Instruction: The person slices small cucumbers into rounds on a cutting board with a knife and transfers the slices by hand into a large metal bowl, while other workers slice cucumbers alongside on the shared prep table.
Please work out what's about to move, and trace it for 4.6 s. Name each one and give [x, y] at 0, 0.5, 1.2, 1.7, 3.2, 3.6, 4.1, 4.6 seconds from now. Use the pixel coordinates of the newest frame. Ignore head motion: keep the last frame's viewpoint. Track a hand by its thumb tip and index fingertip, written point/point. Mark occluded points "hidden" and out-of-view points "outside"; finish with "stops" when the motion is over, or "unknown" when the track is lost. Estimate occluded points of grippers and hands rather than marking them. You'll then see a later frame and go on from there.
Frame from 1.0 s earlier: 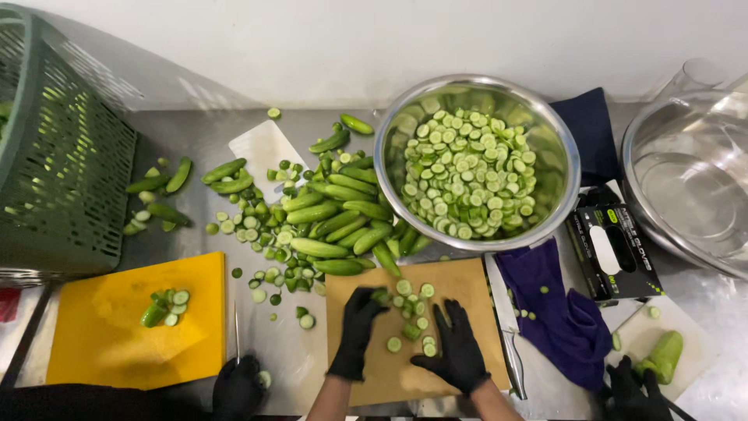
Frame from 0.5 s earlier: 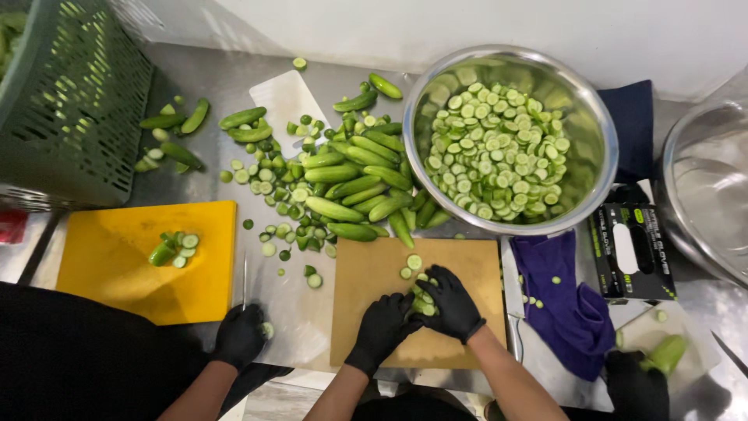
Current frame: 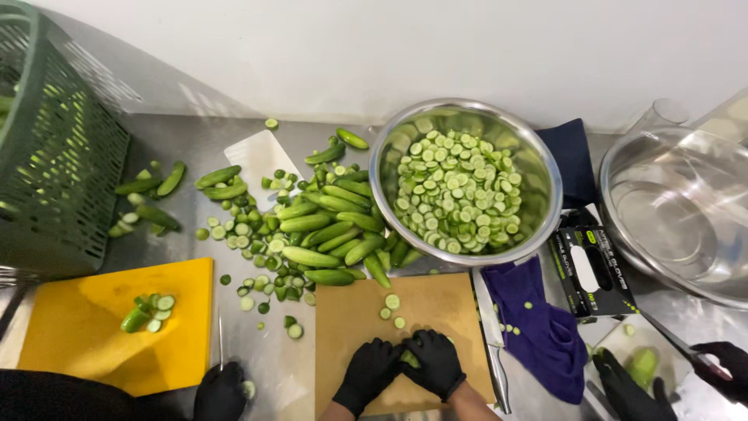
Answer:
bunch of cucumber slices: [409, 357] [419, 358] [419, 358] [422, 341] [450, 343] [462, 235] hidden hidden
small green cucumber: [376, 270] [376, 270] [376, 270] [376, 270] [376, 270] [376, 270] [374, 274] [376, 354]
left hand: [400, 365]/[400, 350] [405, 317]/[403, 301] [404, 327]/[401, 302] [388, 319]/[386, 320] [253, 377]/[247, 366] [250, 374]/[246, 365] [247, 375]/[244, 368] [373, 370]/[362, 338]
right hand: [402, 363]/[405, 342] [408, 323]/[409, 307] [449, 367]/[439, 342] [523, 219]/[526, 208] [522, 217]/[521, 198] [515, 230]/[509, 207] [521, 227]/[517, 204] [517, 217]/[526, 200]

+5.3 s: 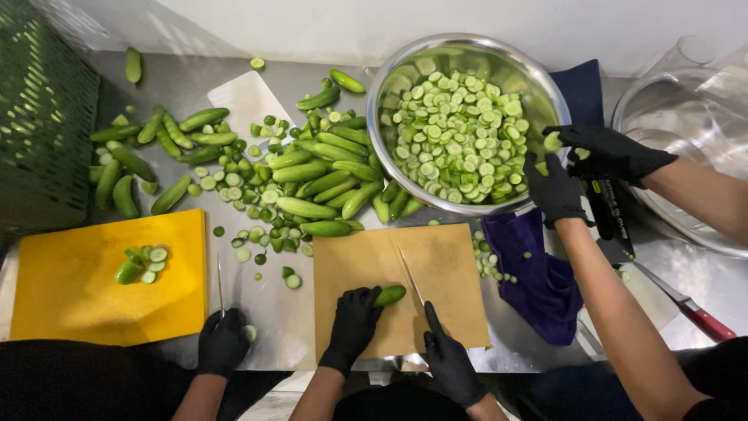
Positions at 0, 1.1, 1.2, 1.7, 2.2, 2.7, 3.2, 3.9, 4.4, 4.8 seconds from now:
steel-handled kitchen knife: [418, 296] [425, 302] [419, 301] [413, 298] [415, 295] [411, 297] [409, 298] [441, 316] [445, 333] [456, 317]
left hand: [380, 310]/[378, 288] [387, 316]/[384, 296] [387, 316]/[382, 295] [386, 314]/[383, 295] [385, 313]/[383, 293] [385, 314]/[382, 295] [385, 315]/[382, 295] [446, 220]/[448, 209] [466, 208]/[468, 199] [422, 275]/[428, 263]
right hand: [527, 170]/[518, 146] [532, 168]/[517, 152] [535, 168]/[522, 155] [512, 168]/[523, 159] [546, 156]/[521, 137] [558, 144]/[528, 134] [522, 166]/[521, 160] [381, 132]/[382, 130] [416, 129]/[399, 107] [518, 136]/[509, 114]

